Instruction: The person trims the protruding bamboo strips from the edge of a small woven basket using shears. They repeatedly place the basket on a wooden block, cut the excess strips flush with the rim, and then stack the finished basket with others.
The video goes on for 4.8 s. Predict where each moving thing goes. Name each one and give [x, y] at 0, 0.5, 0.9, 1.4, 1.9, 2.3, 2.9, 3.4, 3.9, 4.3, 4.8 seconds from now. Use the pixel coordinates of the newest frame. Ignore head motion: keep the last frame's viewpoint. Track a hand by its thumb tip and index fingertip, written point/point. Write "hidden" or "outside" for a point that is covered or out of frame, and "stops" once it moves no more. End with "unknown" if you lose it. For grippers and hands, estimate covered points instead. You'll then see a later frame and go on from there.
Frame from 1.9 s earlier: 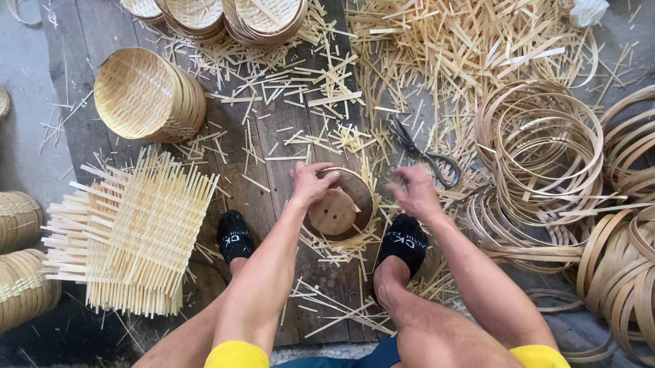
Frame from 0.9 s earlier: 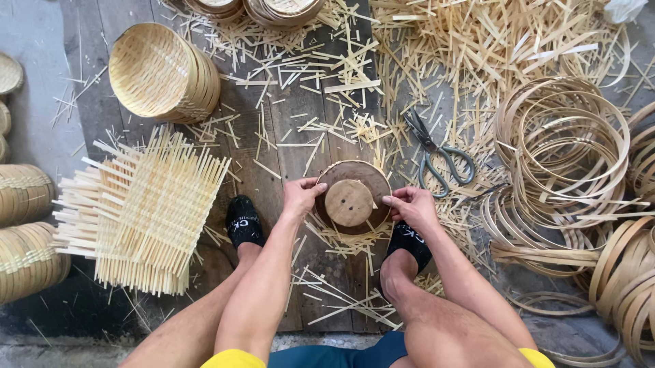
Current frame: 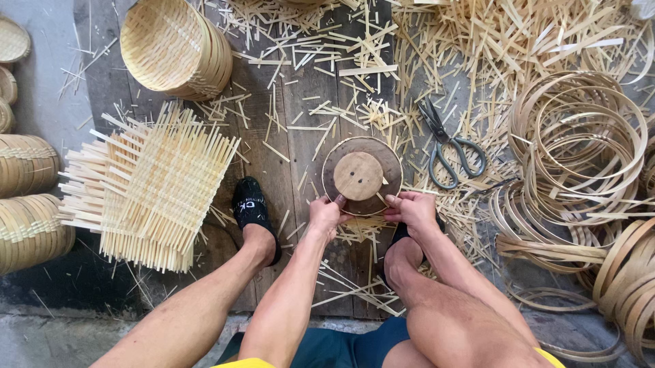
round wooden mold with knob: [360, 177] [361, 177] [362, 178] [377, 173] [377, 186] [360, 189] [369, 180] [375, 168] [371, 165] [372, 170] [376, 184]
small woven bamboo basket: [362, 177] [361, 176] [359, 175] [361, 157] [372, 163] [363, 161] [368, 146] [369, 139] [365, 137] [366, 138] [344, 158]
left hand: [344, 193]/[345, 193] [345, 198]/[344, 193] [344, 198]/[344, 194] [369, 176]/[354, 149] [357, 179]/[356, 160] [360, 167]/[360, 145] [362, 152]/[355, 138] [363, 146]/[361, 143] [355, 138]/[357, 134] [354, 136]/[356, 133] [325, 134]/[332, 131]
right hand: [388, 195]/[390, 195] [387, 195]/[389, 199] [385, 194]/[388, 198] [371, 166]/[391, 150] [419, 160]/[405, 165] [374, 167]/[367, 144] [372, 160]/[407, 125] [362, 170]/[385, 159] [354, 168]/[383, 159] [351, 170]/[385, 157] [384, 175]/[378, 160]

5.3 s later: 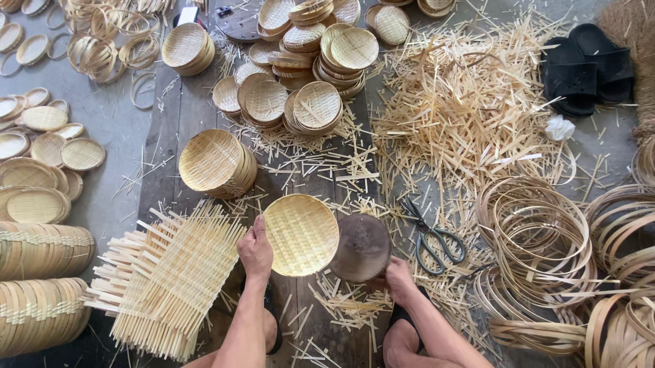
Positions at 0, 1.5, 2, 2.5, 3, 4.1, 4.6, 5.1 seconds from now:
round wooden mold with knob: [359, 247] [358, 265] [358, 265] [358, 265] [358, 265] [358, 265] [358, 265] hidden
small woven bamboo basket: [299, 235] [357, 236] [356, 236] [365, 238] [228, 149] [208, 160] stops
woven bamboo mat: [184, 268] [184, 268] [184, 268] [184, 268] [184, 268] [184, 268] [153, 267] [357, 251]
left hand: [260, 218]/[270, 233] [367, 276]/[368, 264] [372, 275]/[359, 253] [321, 252]/[340, 250] [238, 182]/[247, 177] [241, 215]/[214, 192] [154, 253]/[151, 246] [353, 300]/[368, 283]
right hand: [380, 257]/[371, 258] [401, 278]/[402, 274] [400, 280]/[401, 277] [402, 279]/[403, 276] [410, 280]/[412, 277] [413, 279]/[415, 277] [408, 274]/[410, 272] [419, 252]/[406, 250]

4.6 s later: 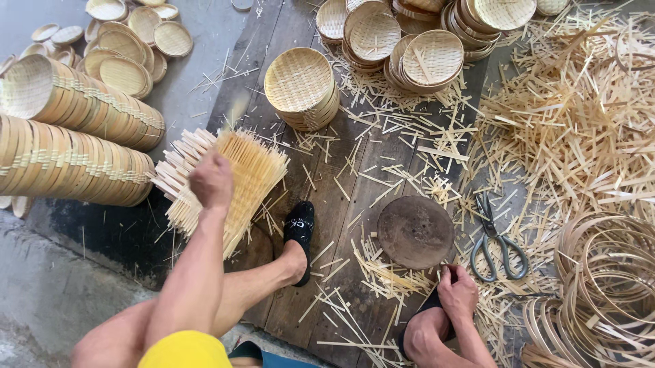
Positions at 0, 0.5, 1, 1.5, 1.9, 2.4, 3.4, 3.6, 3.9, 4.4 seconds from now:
woven bamboo mat: [218, 169] [410, 227] [414, 232] [410, 238] [411, 234] [411, 234] [409, 231] [407, 230] [405, 229] [417, 231]
left hand: [220, 156]/[218, 149] [387, 271]/[409, 261] [389, 271]/[416, 241] [390, 272]/[413, 250] [389, 272]/[409, 243] [382, 249]/[375, 221] [388, 262]/[413, 247] [389, 257]/[412, 248] [386, 261]/[410, 245] [493, 269]/[502, 241]
right hand: [445, 267]/[447, 266] [473, 252]/[457, 245] [452, 252]/[455, 241] [452, 255]/[460, 250] [450, 251]/[460, 252] [449, 249]/[457, 246] [447, 247]/[456, 246] [448, 247]/[458, 242] [570, 285]/[585, 281] [551, 260]/[548, 252]

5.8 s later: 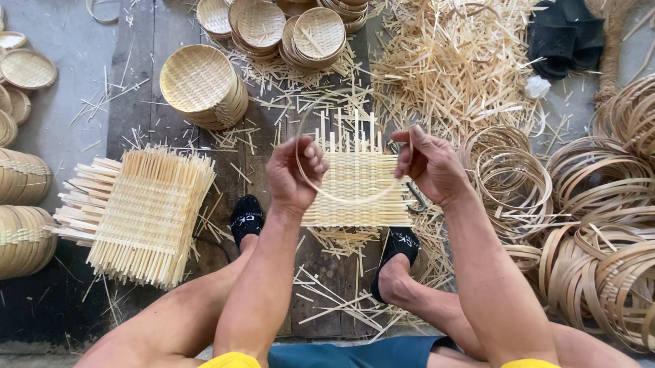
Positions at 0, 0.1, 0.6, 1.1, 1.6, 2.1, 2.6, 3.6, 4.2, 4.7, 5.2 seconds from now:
woven bamboo mat: [355, 187] [355, 187] [355, 187] [355, 187] [355, 187] [355, 187] [355, 187] [361, 178] [353, 183] [351, 187] [357, 166]
thin bamboo hoop: [351, 153] [359, 178] [358, 179] [350, 194] [347, 191] [349, 194] [348, 197] [357, 202] [350, 201] [348, 203] hidden
left hand: [295, 131]/[310, 140] [313, 139]/[323, 148] [314, 136]/[315, 152] [315, 188]/[312, 182] [313, 188]/[310, 184] [315, 188]/[311, 185] [316, 191]/[311, 186] [350, 166]/[349, 168] [347, 167]/[346, 167] [346, 163]/[342, 171] [354, 183]/[352, 176]
right hand: [417, 127]/[396, 139] [408, 135]/[390, 148] [400, 144]/[386, 154] [383, 187]/[385, 179] [381, 187]/[384, 181] [382, 190]/[386, 185] [383, 192]/[387, 187] [330, 231]/[331, 200] [355, 167]/[353, 159] [354, 157]/[355, 164] [479, 154]/[485, 172]

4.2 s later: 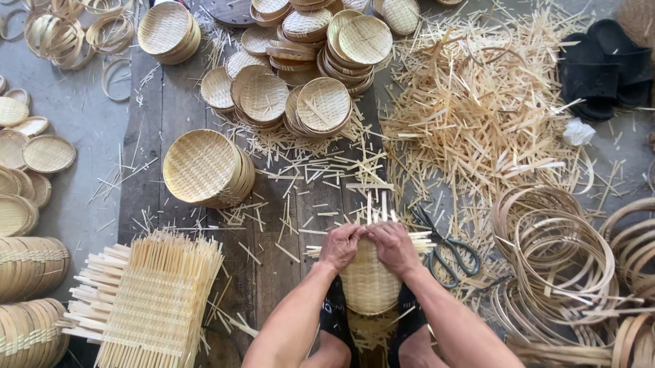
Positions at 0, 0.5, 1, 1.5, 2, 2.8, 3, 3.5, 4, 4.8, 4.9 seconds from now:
woven bamboo mat: [369, 271] [368, 270] [367, 245] [360, 270] [366, 275] [364, 276] [363, 276] [362, 277] [361, 275] [356, 271] [356, 270]
metal shears: [441, 243] [441, 243] [441, 243] [434, 239] [443, 267] [414, 253] [417, 254] [414, 253] [419, 255] [416, 252] [407, 247]
left hand: [364, 231]/[363, 230] [363, 224]/[360, 231] [372, 255]/[370, 248] [379, 275]/[358, 238] [381, 286]/[385, 248] [383, 285]/[368, 243] [377, 290]/[371, 244] [371, 299]/[383, 257] [392, 287]/[362, 247] stops
right hand: [373, 235]/[370, 225] [371, 220]/[373, 226] [517, 230]/[527, 250] [436, 269]/[455, 250] [429, 281]/[449, 288] [427, 264]/[445, 253] [437, 257]/[443, 256] [435, 256]/[444, 251] [430, 257]/[447, 254] [430, 255]/[440, 251] [423, 262]/[441, 246]

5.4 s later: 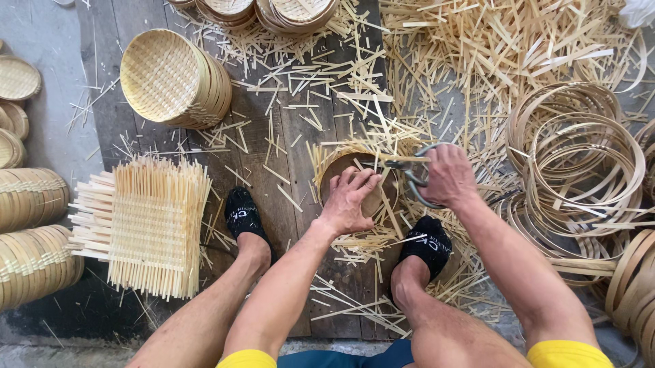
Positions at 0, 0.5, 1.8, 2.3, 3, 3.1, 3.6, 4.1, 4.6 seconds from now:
round wooden mold with knob: [356, 187] [361, 188] [363, 194] [358, 194] [367, 201] [367, 201] [367, 197] [368, 185] [365, 185]
woven bamboo mat: [352, 189] [359, 188] [358, 192] [353, 195] [368, 199] [367, 199] [367, 197] [368, 187] [365, 187]
metal shears: [407, 167] [407, 165] [399, 166] [429, 146] [456, 150] stops
left hand: [367, 221]/[377, 175] [380, 212]/[372, 168] [359, 221]/[376, 180] [364, 214]/[375, 178] [375, 163]/[370, 158] [374, 162]/[369, 157] [338, 183]/[333, 179] [343, 207]/[347, 206] [348, 208]/[349, 203]
right hand: [419, 175]/[439, 159] [424, 175]/[439, 161] [415, 177]/[433, 160] [438, 165]/[459, 166] [393, 182]/[398, 183] [393, 182]/[397, 183] [400, 198]/[399, 200] [401, 198]/[396, 202] [395, 192]/[395, 202]

